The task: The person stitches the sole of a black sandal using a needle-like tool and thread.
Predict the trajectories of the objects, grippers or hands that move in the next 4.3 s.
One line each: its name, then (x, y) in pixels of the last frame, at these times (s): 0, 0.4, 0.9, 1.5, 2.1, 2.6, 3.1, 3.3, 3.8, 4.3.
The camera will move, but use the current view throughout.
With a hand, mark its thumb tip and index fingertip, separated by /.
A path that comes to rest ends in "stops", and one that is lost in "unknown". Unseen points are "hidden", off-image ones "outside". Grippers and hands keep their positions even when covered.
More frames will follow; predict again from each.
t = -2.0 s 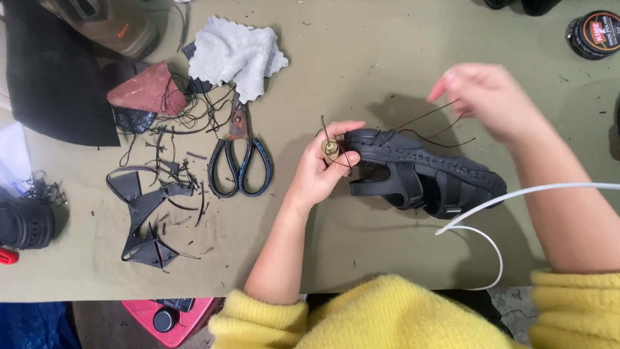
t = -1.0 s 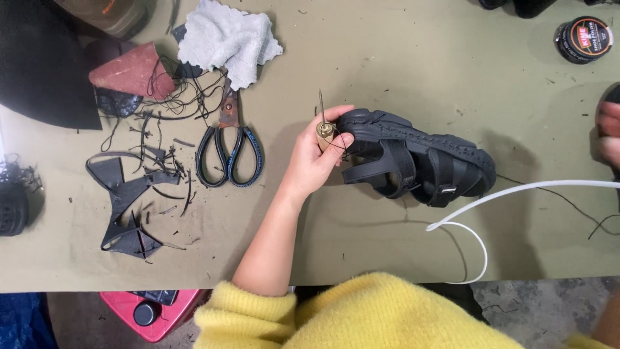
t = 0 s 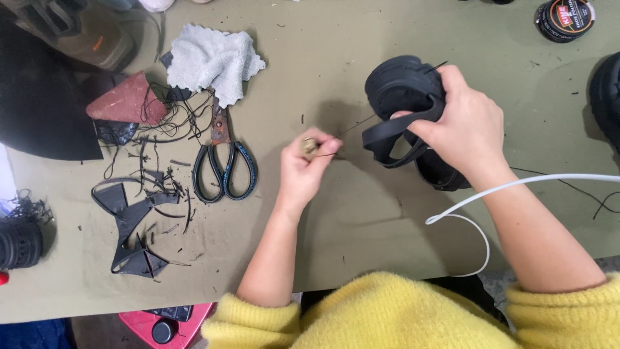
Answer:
black strapped sandal: (417, 118) (414, 120) (426, 111) (438, 107) (439, 107) (439, 108) (433, 113) (428, 117) (415, 131) (388, 148)
wooden-handled stitching awl: (309, 145) (275, 154) (281, 172) (269, 171) (263, 166) (263, 161) (271, 138) (270, 135) (276, 135) (289, 136)
long black stitching thread: (356, 124) (349, 143) (359, 145) (361, 142) (360, 139) (365, 130) (348, 135) (346, 134) (335, 141) (331, 155)
left hand: (336, 143)/(331, 148) (308, 153)/(306, 172) (316, 177)/(311, 189) (305, 178)/(299, 189) (299, 173)/(294, 190) (297, 164)/(295, 179) (302, 137)/(299, 150) (296, 137)/(295, 147) (301, 133)/(299, 145) (312, 137)/(316, 119)
right hand: (396, 116)/(437, 89) (390, 112)/(432, 90) (410, 97)/(447, 83) (425, 89)/(462, 81) (426, 91)/(459, 83) (427, 93)/(453, 82) (417, 105)/(460, 86) (408, 108)/(455, 87) (388, 129)/(435, 102) (364, 147)/(398, 124)

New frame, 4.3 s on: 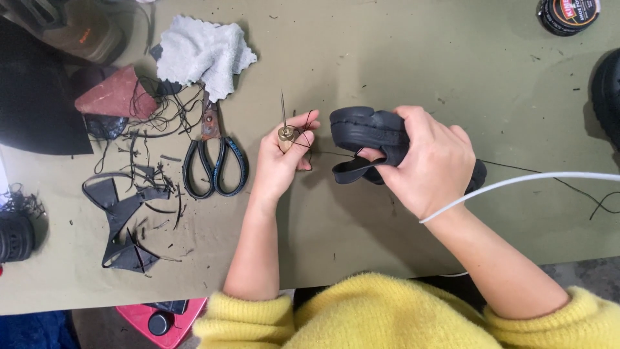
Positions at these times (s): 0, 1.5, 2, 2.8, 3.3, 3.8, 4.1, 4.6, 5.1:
black strapped sandal: (387, 147) (348, 180) (348, 180) (352, 164) (333, 182) (324, 184) stops
wooden-handled stitching awl: (287, 134) (276, 149) (277, 147) (287, 138) (236, 132) (241, 168) (272, 176) (176, 154) (283, 178)
long black stitching thread: (329, 153) (540, 188) (516, 184) (425, 132) (411, 142) (394, 137) (388, 143) stops
left hand: (310, 135)/(315, 116) (306, 166)/(306, 129) (306, 165)/(307, 127) (315, 138)/(308, 122) (254, 136)/(257, 118) (266, 186)/(249, 178) (279, 192)/(269, 177) (189, 178)/(173, 134) (284, 189)/(284, 174)
right hand: (363, 145)/(399, 122) (410, 200)/(407, 195) (427, 216)/(427, 218) (478, 97)/(500, 59) (346, 197)/(331, 160) (333, 207)/(325, 173) (331, 210)/(323, 180) stops

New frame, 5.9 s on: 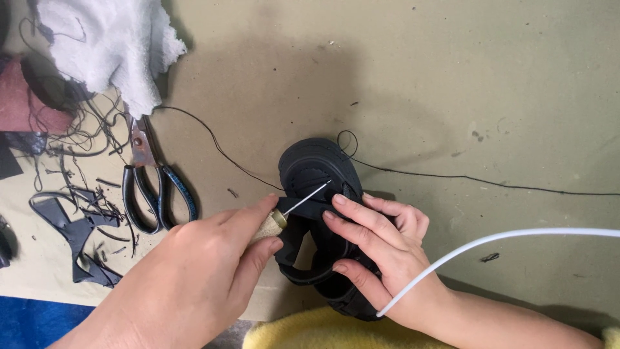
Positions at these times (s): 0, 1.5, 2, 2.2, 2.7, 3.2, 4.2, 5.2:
black strapped sandal: (331, 231) (322, 231) (322, 231) (322, 231) (324, 230) (324, 228) (310, 221) (319, 222)
wooden-handled stitching awl: (276, 221) (282, 215) (284, 213) (285, 213) (291, 209) (282, 209) (257, 203) (272, 197)
left hand: (274, 247)/(276, 194) (280, 229)/(272, 222) (282, 231)/(272, 219) (285, 231)/(267, 228) (290, 223)/(269, 228) (281, 221)/(290, 202) (247, 218)/(277, 192) (269, 216)/(257, 200)
right hand: (335, 262)/(331, 219) (326, 268)/(316, 221) (325, 266)/(316, 222) unknown

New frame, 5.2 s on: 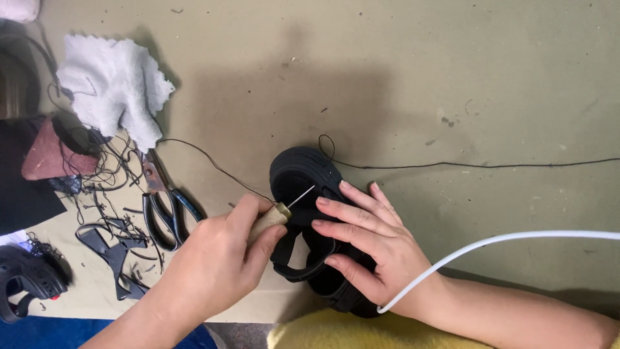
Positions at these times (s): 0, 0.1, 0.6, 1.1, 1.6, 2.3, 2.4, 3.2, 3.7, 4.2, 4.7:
black strapped sandal: (324, 233) (325, 231) (325, 224) (326, 222) (322, 224) (351, 202) (350, 198) (366, 199) (369, 197) stops
wooden-handled stitching awl: (279, 213) (281, 211) (288, 205) (298, 196) (297, 193) (282, 160) (279, 156) (288, 143) (293, 138) (295, 139) (298, 140)
long black stitching thread: (446, 163) (446, 163) (446, 163) (446, 163) (446, 163) (446, 163) (446, 163) outside (430, 53) (402, 52) (401, 53)
left hand: (278, 232)/(265, 217) (280, 228)/(268, 218) (289, 220)/(273, 216) (297, 211)/(279, 211) (295, 213)/(282, 201) (281, 174)/(280, 160) (277, 166)/(275, 155) (286, 161)/(285, 140) (292, 156)/(287, 133) (301, 158)/(286, 136) (302, 160)/(287, 139)
right hand: (330, 257)/(316, 226) (332, 257)/(318, 226) (332, 252)/(319, 217) (332, 252)/(319, 216) (326, 253)/(315, 219) (393, 90)/(354, 73) (393, 109)/(367, 105) unknown

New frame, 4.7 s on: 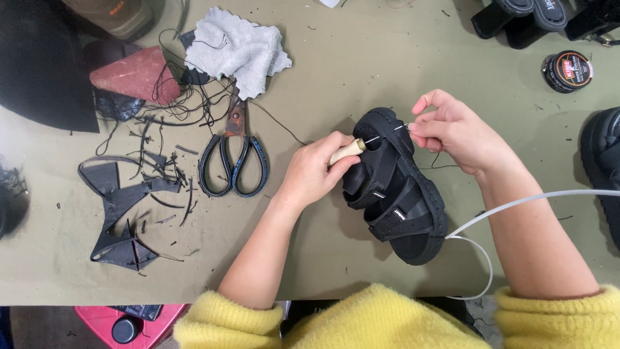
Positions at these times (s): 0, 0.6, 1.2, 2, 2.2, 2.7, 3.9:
black strapped sandal: (396, 186) (396, 159) (396, 146) stops
wooden-handled stitching awl: (356, 147) (346, 135) (350, 131) (347, 134) (345, 137) (341, 141) (340, 144)
long black stitching thread: (408, 124) (393, 100) (386, 94) (486, 181) (483, 180) (481, 180) (485, 177)
left hand: (355, 160)/(348, 146) (349, 147)/(340, 136) (354, 142)/(342, 135) (347, 150)/(339, 147) (343, 149)/(339, 152) (343, 159)/(332, 150) (342, 162)/(331, 147)
right hand: (414, 128)/(413, 112) (412, 107)/(402, 101) (372, 126)/(388, 99) (368, 115)/(384, 97) (366, 115)/(382, 96) (364, 116)/(378, 97) (370, 117)/(386, 105)

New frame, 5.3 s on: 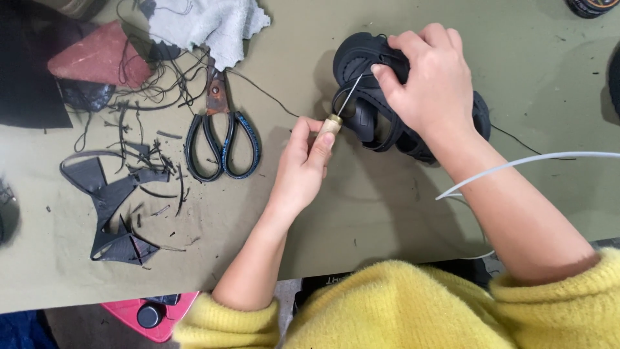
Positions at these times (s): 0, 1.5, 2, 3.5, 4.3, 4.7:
wooden-handled stitching awl: (332, 124) (316, 120) (320, 122) (320, 124) (53, 201) outside
long black stitching thread: (510, 135) (510, 131) (510, 130) (511, 136) (279, 99) (298, 140)
left hand: (329, 131)/(328, 139) (314, 131)/(306, 135) (318, 131)/(310, 136) (318, 131)/(311, 138) (54, 215)/(51, 185) outside
right hand: (380, 68)/(394, 46) (371, 74)/(393, 52) (372, 76)/(393, 52) (370, 76)/(393, 57) (369, 79)/(395, 62) (358, 83)/(384, 58)

